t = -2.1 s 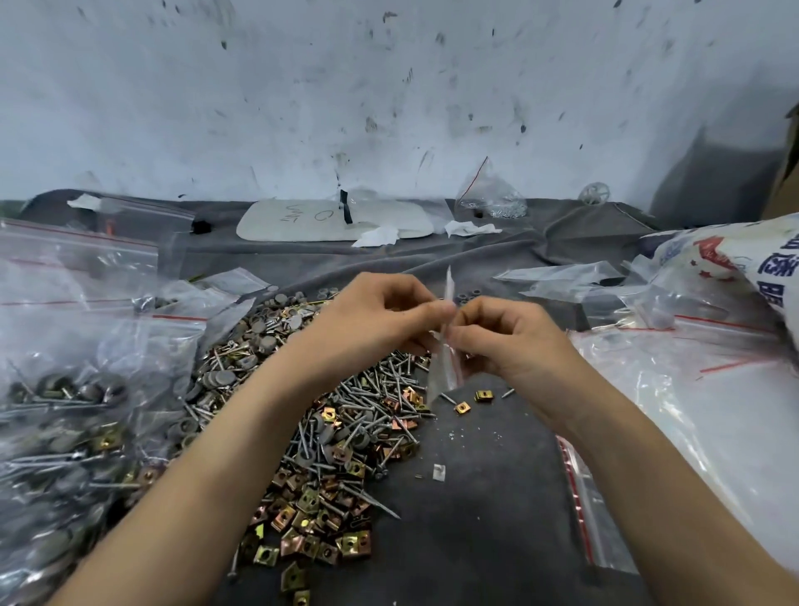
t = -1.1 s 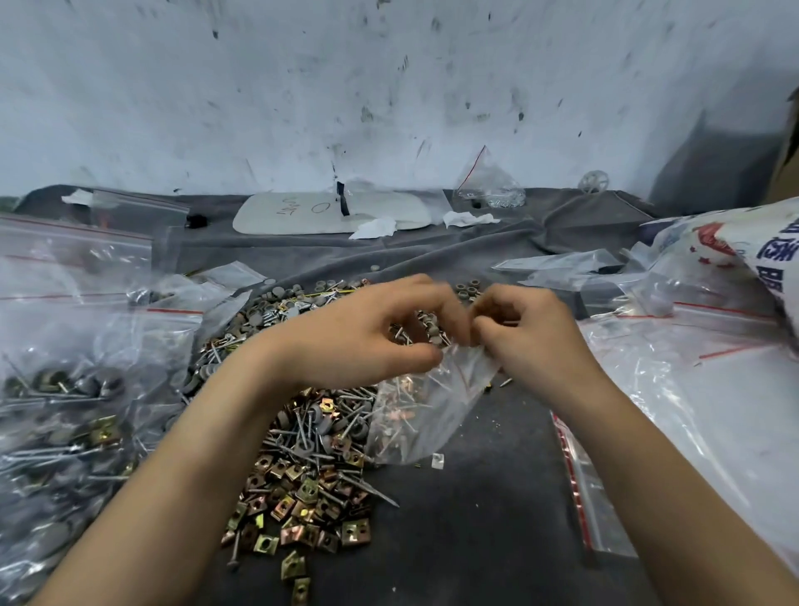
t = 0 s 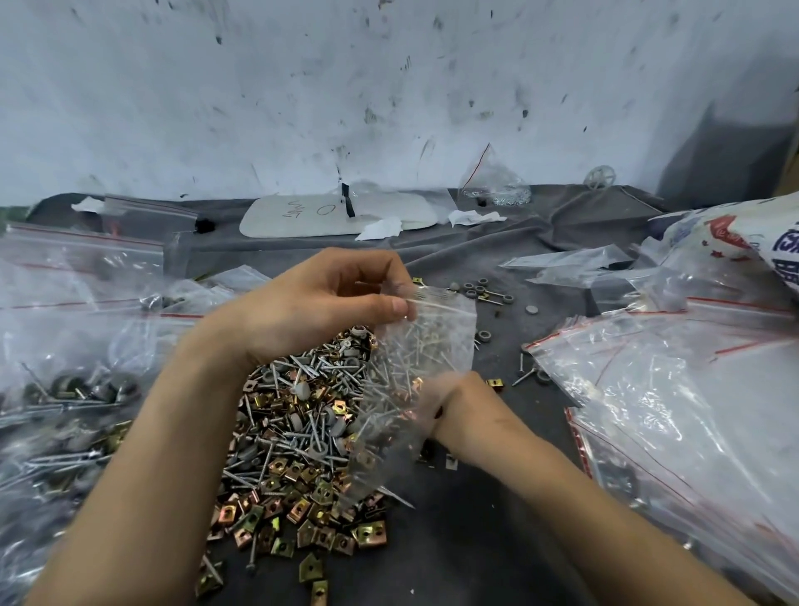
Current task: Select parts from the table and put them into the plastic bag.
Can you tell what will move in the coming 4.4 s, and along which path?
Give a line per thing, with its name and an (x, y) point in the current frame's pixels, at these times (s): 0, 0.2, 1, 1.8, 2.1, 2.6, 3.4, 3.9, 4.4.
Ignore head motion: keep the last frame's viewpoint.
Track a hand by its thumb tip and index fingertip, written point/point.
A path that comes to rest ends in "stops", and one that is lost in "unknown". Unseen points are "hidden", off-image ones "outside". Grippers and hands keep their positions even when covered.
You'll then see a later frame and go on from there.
small clear zip bag: (412, 381) (408, 379) (439, 386) (436, 381) (435, 383) (437, 379) (431, 373) (427, 373) (426, 378)
left hand: (409, 309)/(407, 313) (401, 309)/(403, 311) (425, 337)/(439, 347) (404, 321)/(417, 330) (407, 324)/(418, 334) (409, 320)/(422, 333) (403, 317)/(415, 331) stops
right hand: (411, 408)/(418, 416) (410, 420)/(420, 434) (450, 302)/(440, 300) (460, 393)/(446, 396) (462, 381)/(448, 379) (479, 300)/(463, 308) (454, 380)/(443, 382) (438, 398)/(437, 397) (464, 299)/(462, 296)

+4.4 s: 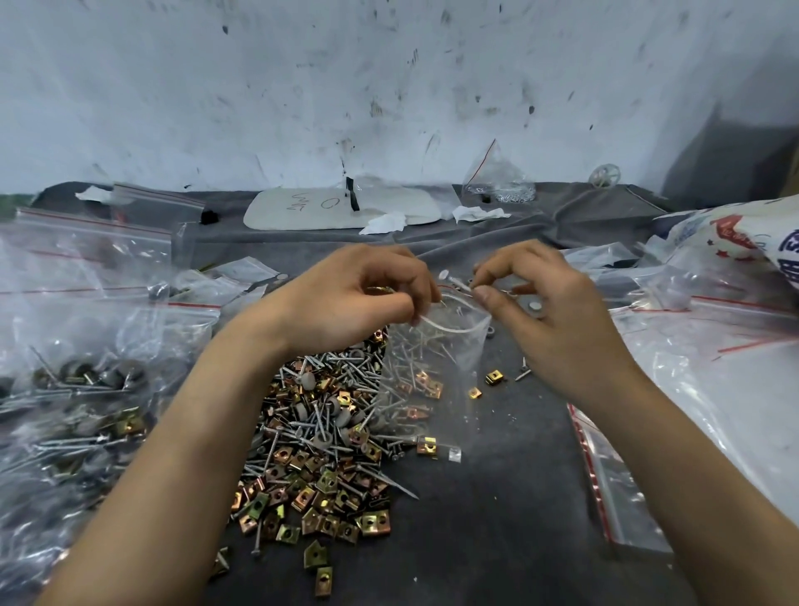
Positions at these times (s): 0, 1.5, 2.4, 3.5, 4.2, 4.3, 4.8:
small clear zip bag: (433, 369) (431, 361) (432, 358) (427, 365) (425, 352) (421, 352) (428, 355)
left hand: (410, 309)/(421, 323) (403, 297)/(412, 315) (401, 298)/(411, 315) (405, 302)/(412, 317) (403, 297)/(416, 311) stops
right hand: (471, 292)/(470, 288) (469, 312)/(473, 312) (432, 380)/(437, 383) (466, 283)/(464, 282) (411, 389)/(420, 388) (411, 385)/(421, 387) (508, 250)/(506, 247)

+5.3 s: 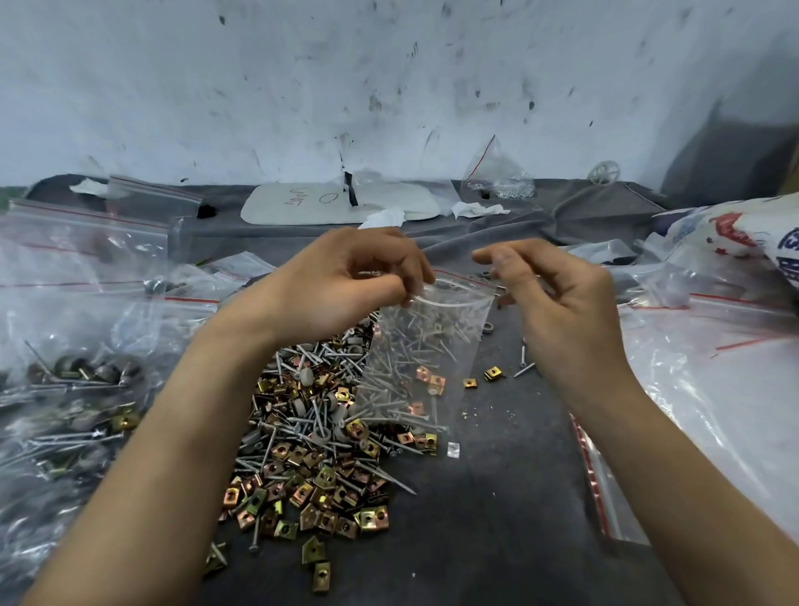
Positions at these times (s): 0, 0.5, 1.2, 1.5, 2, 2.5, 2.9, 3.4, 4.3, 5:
brass clip nut: hidden hidden (499, 260) (478, 269) (441, 429) (451, 429) (448, 434) hidden hidden hidden
brass clip nut: hidden hidden hidden hidden hidden hidden (471, 275) (440, 422) hidden hidden
left hand: (403, 291)/(415, 305) (394, 290)/(402, 305) (410, 299)/(418, 317) (412, 303)/(419, 320) (416, 302)/(417, 317) (420, 296)/(419, 314) (422, 303)/(431, 320) (419, 302)/(413, 320) (415, 301)/(416, 317) (407, 297)/(412, 312)
right hand: (496, 245)/(476, 246) (429, 379)/(438, 376) (496, 259)/(494, 247) (481, 269)/(487, 254) (494, 268)/(482, 257) (467, 382)/(463, 379) (466, 279)/(477, 265) (442, 372)/(441, 368) (483, 262)/(480, 257) (401, 419)/(399, 392)

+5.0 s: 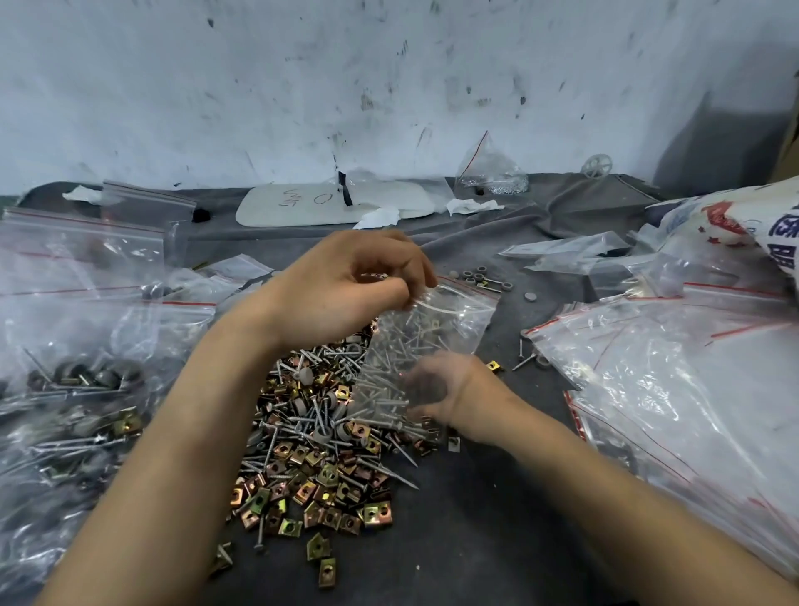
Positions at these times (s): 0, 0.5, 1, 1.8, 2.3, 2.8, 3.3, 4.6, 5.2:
brass clip nut: hidden hidden hidden (475, 269) (469, 280) (436, 421) hidden hidden hidden
left hand: (403, 294)/(409, 309) (406, 299)/(413, 314) (406, 299)/(412, 314) (467, 291)/(461, 275) (453, 296)/(443, 305) (448, 294)/(438, 305) (443, 279)/(430, 293) (448, 291)/(438, 305) (442, 286)/(433, 300)
right hand: (401, 416)/(399, 390) (410, 410)/(415, 398) (446, 371)/(434, 371) (490, 272)/(481, 255) (464, 280)/(479, 264) (479, 265)/(484, 262) (416, 407)/(410, 395) (480, 264)/(476, 249) (409, 379)/(406, 367)

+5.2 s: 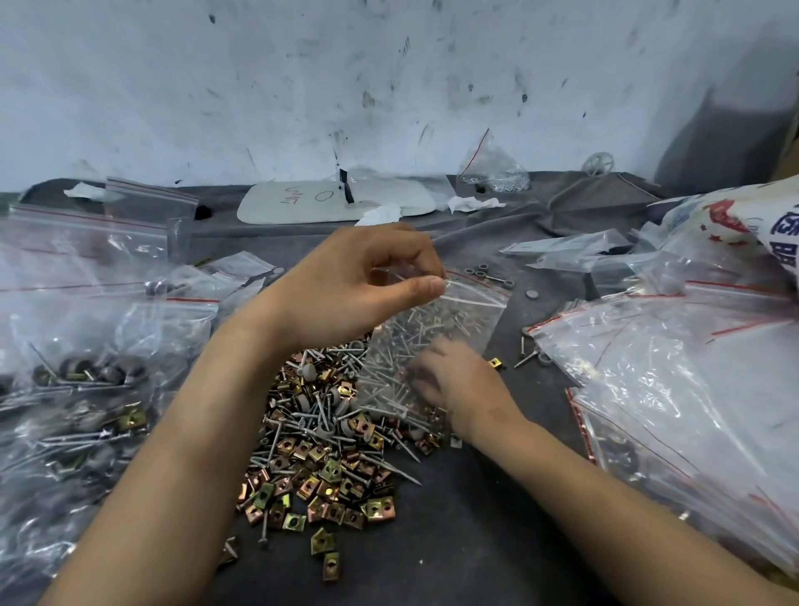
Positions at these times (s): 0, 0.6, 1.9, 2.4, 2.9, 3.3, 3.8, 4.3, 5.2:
small clear zip bag: (428, 344) (423, 344) (404, 300) (401, 299) (436, 315) (452, 335) (390, 274) (395, 270) (454, 319)
gray plastic washer: hidden hidden hidden hidden (489, 259) (457, 397) (389, 341) (418, 332) (454, 382)
left hand: (445, 281)/(435, 295) (437, 281)/(426, 294) (405, 237)/(402, 242) (402, 238)/(399, 244) (445, 271)/(442, 282) (463, 281)/(456, 293) (390, 202)/(388, 208) (380, 199)/(382, 204) (462, 250)/(455, 260)
right hand: (410, 375)/(407, 362) (415, 371)/(419, 371) (440, 389)/(439, 390) (409, 435)/(409, 424) (480, 266)/(502, 247) (523, 226)/(523, 232) (393, 390)/(383, 374) (385, 387)/(386, 385) (482, 250)/(484, 259)

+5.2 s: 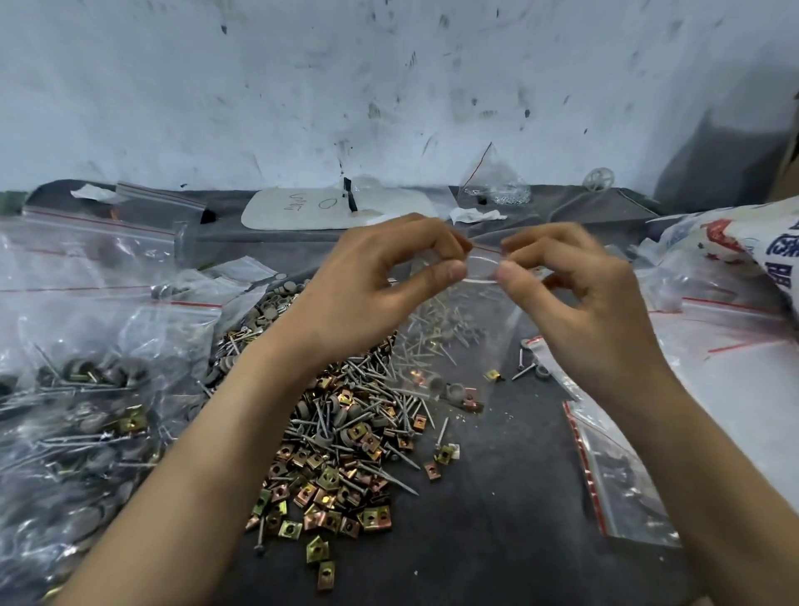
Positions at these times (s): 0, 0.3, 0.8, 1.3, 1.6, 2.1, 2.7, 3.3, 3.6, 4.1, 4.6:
small clear zip bag: (457, 331) (470, 331) (489, 354) (465, 346) (463, 358) (467, 350) (462, 354) stops
gray plastic washer: (456, 394) (475, 394) (507, 405) hidden hidden hidden hidden hidden hidden hidden hidden
left hand: (466, 265)/(460, 274) (414, 252)/(425, 241) (368, 321)/(367, 311) (441, 276)/(449, 272) (456, 304)/(461, 303) (360, 338)/(362, 331) (419, 260)/(414, 258) (402, 261)/(415, 257) (363, 352)/(365, 345) (372, 353)/(355, 348) (427, 268)/(417, 271)
right hand: (486, 264)/(488, 273) (518, 268)/(508, 292) (514, 301)/(504, 314) (497, 298)/(485, 306) (492, 300)/(480, 308) (498, 296)/(484, 304) (492, 297)/(480, 306) (495, 297)/(482, 306) (495, 296)/(483, 308) (495, 296)/(482, 306) (487, 301)/(476, 311)

